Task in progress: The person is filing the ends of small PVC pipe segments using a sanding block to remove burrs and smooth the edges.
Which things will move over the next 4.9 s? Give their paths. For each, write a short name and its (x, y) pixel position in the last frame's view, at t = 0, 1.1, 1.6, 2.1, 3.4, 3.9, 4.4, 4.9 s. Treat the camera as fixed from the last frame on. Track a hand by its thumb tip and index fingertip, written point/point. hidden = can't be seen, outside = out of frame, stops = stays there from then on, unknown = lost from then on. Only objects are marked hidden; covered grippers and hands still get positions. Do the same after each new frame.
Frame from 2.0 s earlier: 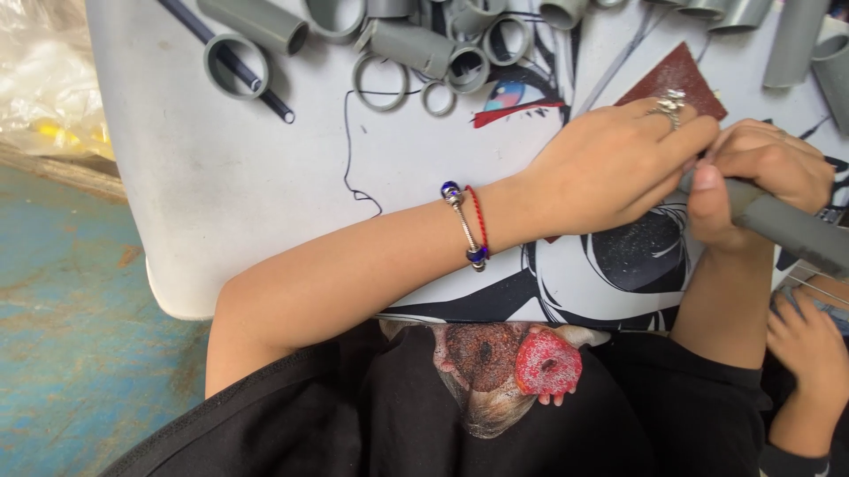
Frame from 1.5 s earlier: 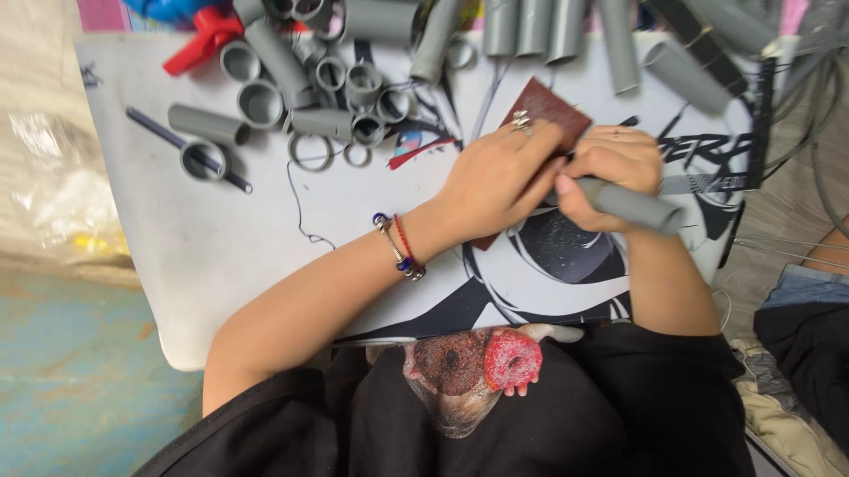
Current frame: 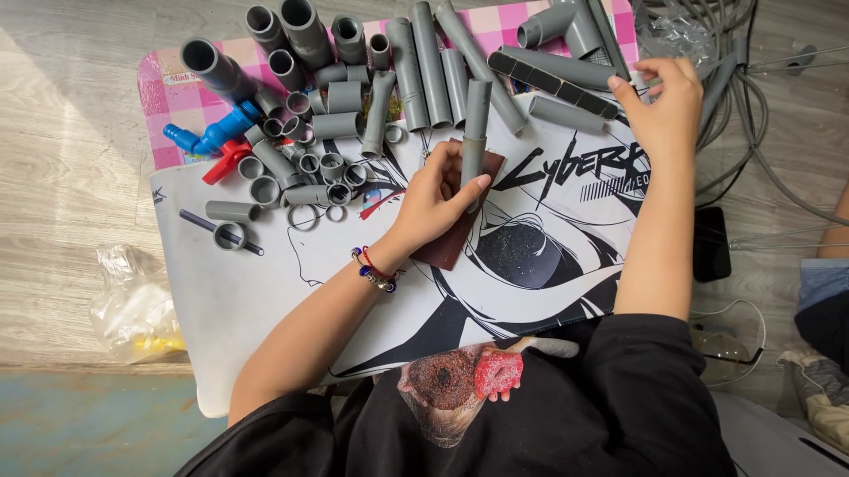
gray PVC pipe segment with tapered end: (474, 143) (461, 133) (454, 131) (443, 128) (450, 130) (444, 127) (428, 140) (427, 143)
long black sanding file: (553, 85) (557, 83) (466, 209) (497, 173) (495, 172) (583, 88) (474, 186) (484, 179)
left hand: (483, 183)/(473, 158) (452, 154)/(465, 142) (453, 152)/(463, 143) (450, 149)/(451, 139) (452, 149)/(455, 142) (441, 142)/(454, 138) (446, 144)/(447, 137) (454, 151)/(447, 140)
right hand: (616, 83)/(635, 67) (590, 95)/(597, 94) (475, 197)/(484, 174) (509, 158)/(522, 135) (501, 160)/(515, 131) (576, 103)/(602, 104) (487, 168)/(507, 154) (495, 158)/(519, 142)

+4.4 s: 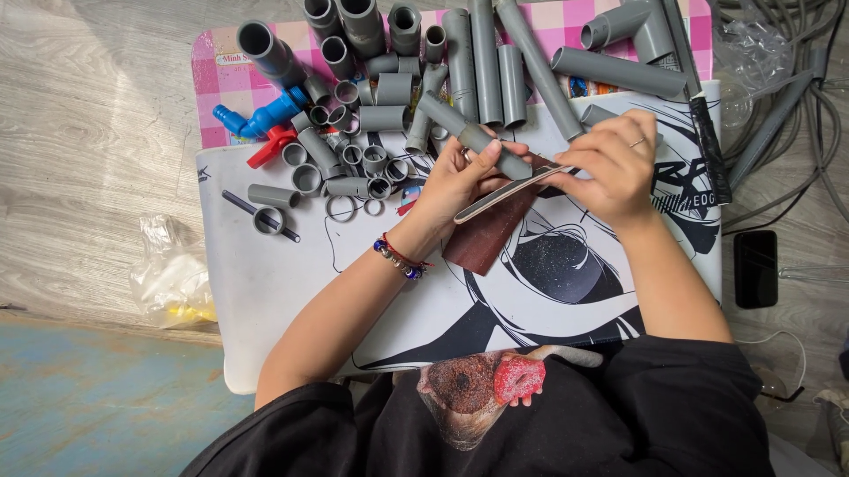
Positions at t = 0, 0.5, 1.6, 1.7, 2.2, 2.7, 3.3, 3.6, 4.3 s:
long black sanding file: (517, 188) (528, 181) (550, 162) (626, 107) (507, 194) (528, 180) (511, 195) (641, 71) (525, 198)
left hand: (492, 143)/(493, 135) (499, 151)/(493, 138) (489, 142)/(494, 136) (493, 147)/(497, 136) (502, 155)/(498, 129) (502, 157)/(493, 135) (500, 163)/(492, 140) stops
right hand: (534, 171)/(557, 157) (543, 161)/(570, 144) (565, 149)/(600, 136) (625, 120)/(650, 121) (532, 178)/(545, 168) (547, 160)/(575, 143) (531, 171)/(555, 160) (628, 99)/(662, 115) (530, 191)/(545, 170)

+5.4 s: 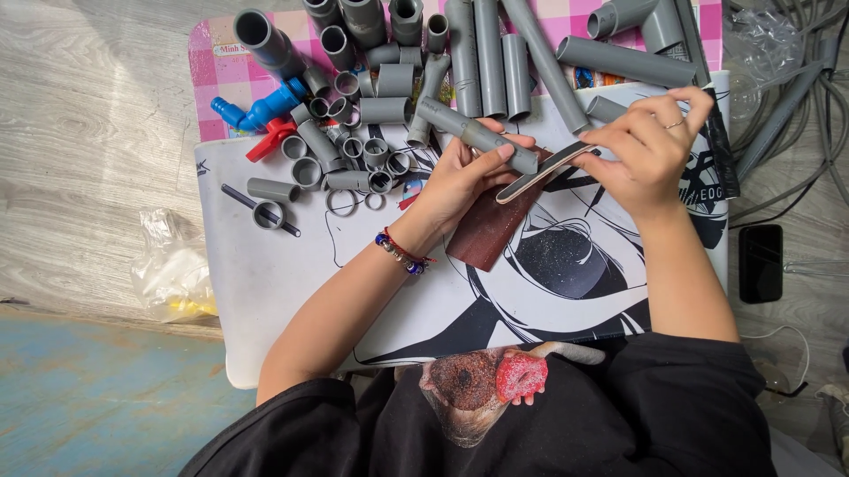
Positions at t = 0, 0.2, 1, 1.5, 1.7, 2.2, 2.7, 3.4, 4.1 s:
gray PVC pipe segment with tapered end: (478, 136) (483, 137) (484, 136) (485, 137) (482, 136) (483, 135) (486, 137) (483, 136) (497, 149)
long black sanding file: (554, 163) (526, 187) (535, 181) (531, 183) (553, 168) (538, 177) (531, 187) (550, 171) (631, 126)
left hand: (509, 148)/(500, 127) (514, 153)/(504, 130) (508, 156)/(507, 130) (510, 159)/(508, 132) (506, 156)/(505, 130) (508, 157)/(505, 130) (511, 158)/(510, 132) (510, 155)/(509, 129) (525, 183)/(526, 142)
right hand: (558, 131)/(586, 135) (530, 166)/(555, 165) (547, 166)/(562, 158) (545, 165)/(560, 161) (559, 155)/(585, 139) (547, 166)/(565, 154) (541, 171)/(559, 161) (553, 161)/(580, 145) (598, 130)/(640, 134)

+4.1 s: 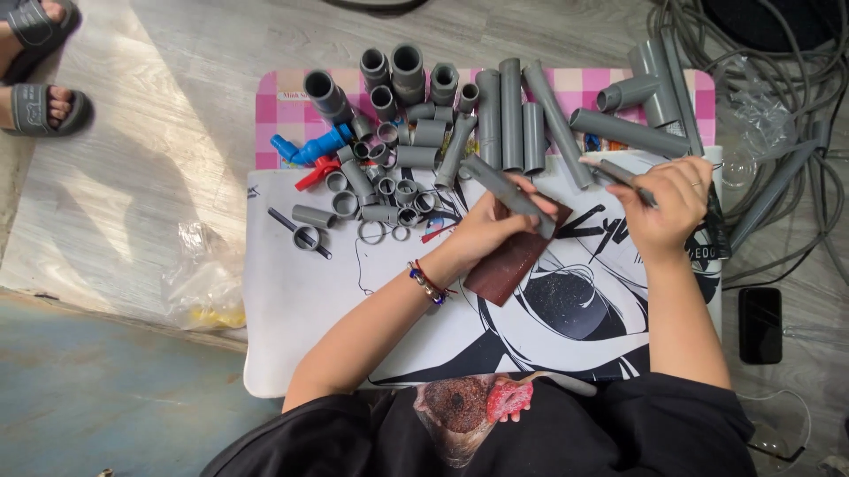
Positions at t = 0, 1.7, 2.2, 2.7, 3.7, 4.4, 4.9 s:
gray PVC pipe segment with tapered end: (508, 193) hidden hidden hidden hidden (247, 317) (295, 279)
long black sanding file: (626, 180) (620, 188) (616, 190) (652, 195) (637, 217) hidden hidden
right hand: (598, 182)/(634, 188) (611, 187)/(616, 191) (604, 198)/(611, 195) (641, 201)/(641, 201) (631, 220)/(630, 216) unknown

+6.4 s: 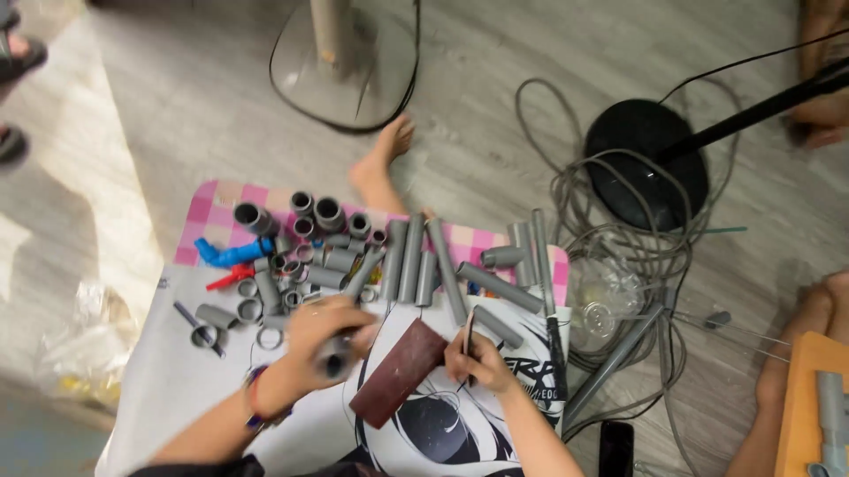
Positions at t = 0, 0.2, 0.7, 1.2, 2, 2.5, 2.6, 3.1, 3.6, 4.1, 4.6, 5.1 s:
gray PVC pipe segment with tapered end: (337, 355) (141, 410) outside outside (229, 456) (261, 431) (263, 437) outside (138, 293) (159, 217) (171, 204) (298, 244)
long black sanding file: (468, 342) (473, 342) (524, 367) (546, 379) (522, 371) (523, 375) (523, 374) (533, 382) (668, 402) (612, 380) (617, 393) (602, 352)
pink checkered lap table with anime mat: (361, 344) (361, 344) (361, 344) (361, 344) (361, 344) (361, 344) (361, 344) (361, 344) (361, 344) (385, 323) (374, 318) (371, 319)
left hand: (365, 327)/(367, 321) (175, 362)/(173, 361) outside outside (276, 419)/(249, 417) (278, 439)/(272, 439) (280, 448)/(269, 445) outside/(221, 476) (165, 294)/(144, 297) (185, 215)/(177, 231) (190, 210)/(180, 223) (313, 249)/(317, 231)
right hand: (455, 357)/(456, 356) (459, 354)/(463, 353) (515, 365)/(500, 367) (552, 368)/(526, 374) (533, 358)/(506, 362) (530, 365)/(502, 365) (529, 366)/(502, 367) (542, 374)/(511, 374) (638, 397)/(634, 391) (597, 382)/(584, 381) (588, 386)/(590, 384) (568, 360)/(576, 356)

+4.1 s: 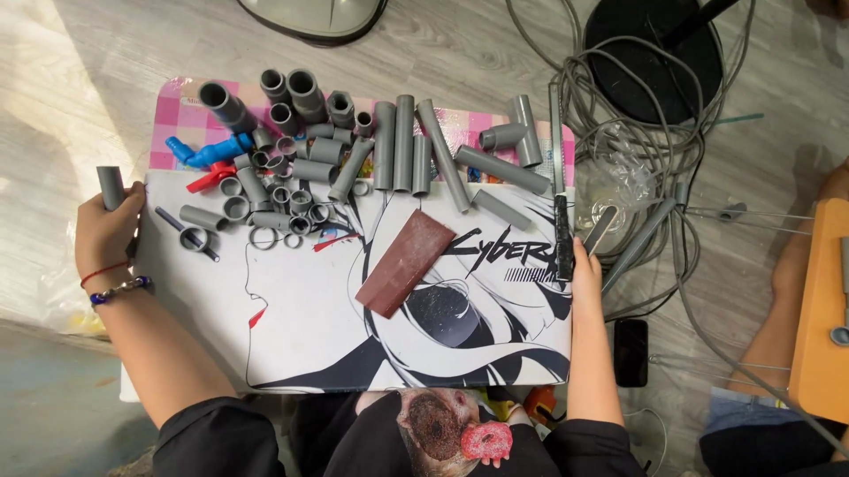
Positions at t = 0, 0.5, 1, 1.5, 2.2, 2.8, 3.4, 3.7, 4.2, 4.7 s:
gray PVC pipe segment with tapered end: (114, 196) (121, 183) (237, 164) (355, 203) (355, 201) (357, 205) (362, 216) (355, 216) (360, 218) (362, 220)
long black sanding file: (593, 238) (595, 244) (564, 199) (382, 260) (391, 246) (388, 252) (394, 251) (386, 263) (373, 271) (386, 264)
pink checkered lap table with anime mat: (365, 241) (352, 238) stops
left hand: (138, 188)/(138, 207) (142, 184)/(139, 200) (252, 163)/(253, 149) (359, 208)/(356, 187) (371, 214)/(358, 183) (379, 222)/(366, 190) (399, 241)/(380, 222) (396, 241)/(371, 227) (397, 239)/(375, 227) (383, 226)/(378, 223)
right hand: (579, 243)/(569, 248) (568, 246)/(571, 245) (534, 217)/(543, 213) (393, 248)/(393, 244) (395, 241)/(401, 234) (393, 245)/(399, 238) (390, 241)/(399, 238) (389, 252)/(398, 245) (377, 261)/(395, 256) (389, 256)/(404, 245)

